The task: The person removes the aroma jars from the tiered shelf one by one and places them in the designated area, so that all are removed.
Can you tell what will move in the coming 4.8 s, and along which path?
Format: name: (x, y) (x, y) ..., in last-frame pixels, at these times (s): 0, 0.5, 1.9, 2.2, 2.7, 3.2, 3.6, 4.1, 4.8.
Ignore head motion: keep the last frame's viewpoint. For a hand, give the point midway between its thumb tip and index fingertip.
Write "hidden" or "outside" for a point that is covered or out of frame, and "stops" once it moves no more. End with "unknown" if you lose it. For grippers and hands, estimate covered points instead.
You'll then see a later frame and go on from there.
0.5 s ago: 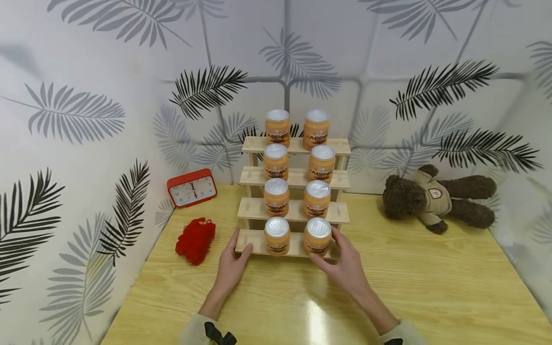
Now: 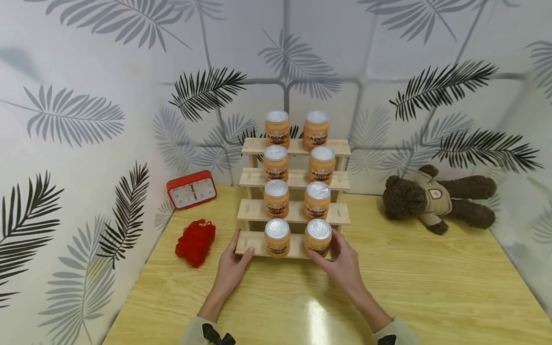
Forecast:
orange aroma jar with silver top: (317, 238) (318, 237) (321, 238) (327, 237) (338, 237) (357, 234) (373, 224) (376, 218) (368, 214)
right hand: (315, 235) (313, 233) (316, 233) (321, 234) (332, 235) (349, 231) (365, 221) (368, 216) (361, 211)

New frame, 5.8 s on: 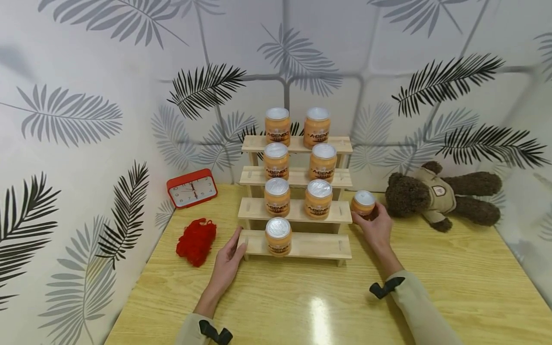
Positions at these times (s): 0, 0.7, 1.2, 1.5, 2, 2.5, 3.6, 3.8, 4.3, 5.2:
right hand: (356, 203) (355, 202) (359, 205) (363, 214) (363, 226) (343, 234) (288, 236) (283, 235) (279, 231) (278, 231)

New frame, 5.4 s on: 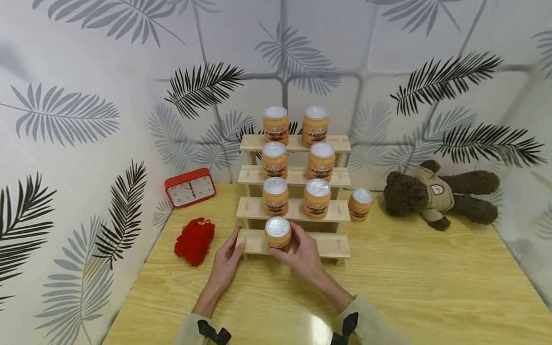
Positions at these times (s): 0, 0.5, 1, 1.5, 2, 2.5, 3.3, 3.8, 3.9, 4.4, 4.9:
orange aroma jar with silver top: (278, 236) (281, 236) (290, 236) (306, 236) (328, 237) (351, 235) (372, 227) (370, 226) (369, 226) (365, 225) (365, 224)
right hand: (277, 230) (281, 231) (288, 232) (303, 233) (323, 234) (343, 233) (363, 223) (362, 222) (361, 222) stops

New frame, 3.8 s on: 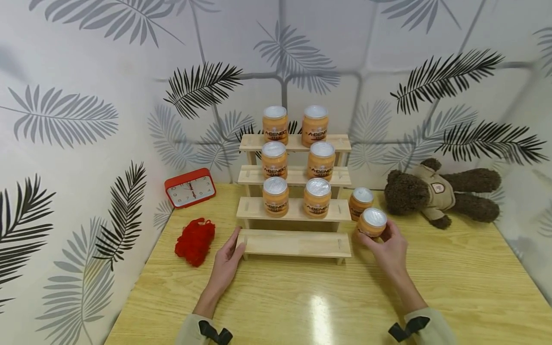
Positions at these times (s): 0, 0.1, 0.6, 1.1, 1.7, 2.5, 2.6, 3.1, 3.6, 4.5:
right hand: (362, 221) (361, 221) (358, 219) (358, 220) (363, 220) (373, 220) (372, 219) (356, 211) (333, 204) (314, 196)

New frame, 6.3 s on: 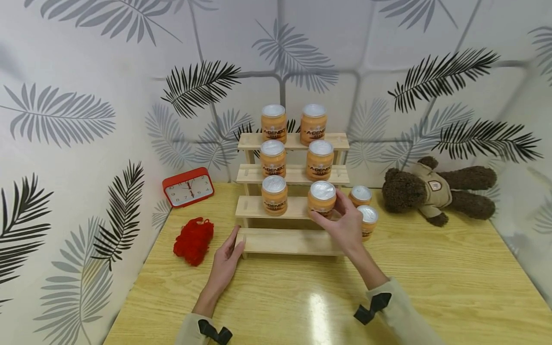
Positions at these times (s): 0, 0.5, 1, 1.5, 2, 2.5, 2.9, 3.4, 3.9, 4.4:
orange aroma jar with silver top: (322, 199) (336, 202) (358, 202) (379, 205) (397, 208) (399, 218) (394, 225) stops
right hand: (318, 198) (332, 199) (352, 200) (372, 202) (385, 205) (390, 214) (386, 223) stops

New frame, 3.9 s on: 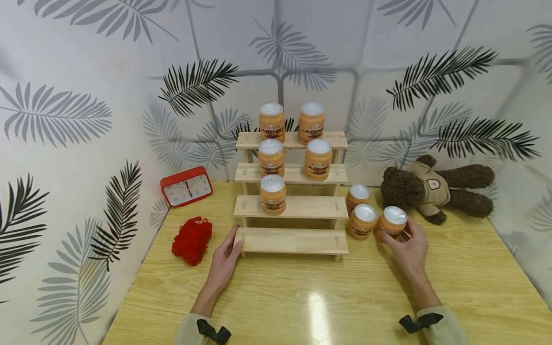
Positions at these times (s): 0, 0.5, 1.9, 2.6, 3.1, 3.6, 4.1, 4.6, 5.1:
right hand: (383, 220) (383, 218) (372, 209) (316, 207) (290, 204) (277, 197) (273, 194) stops

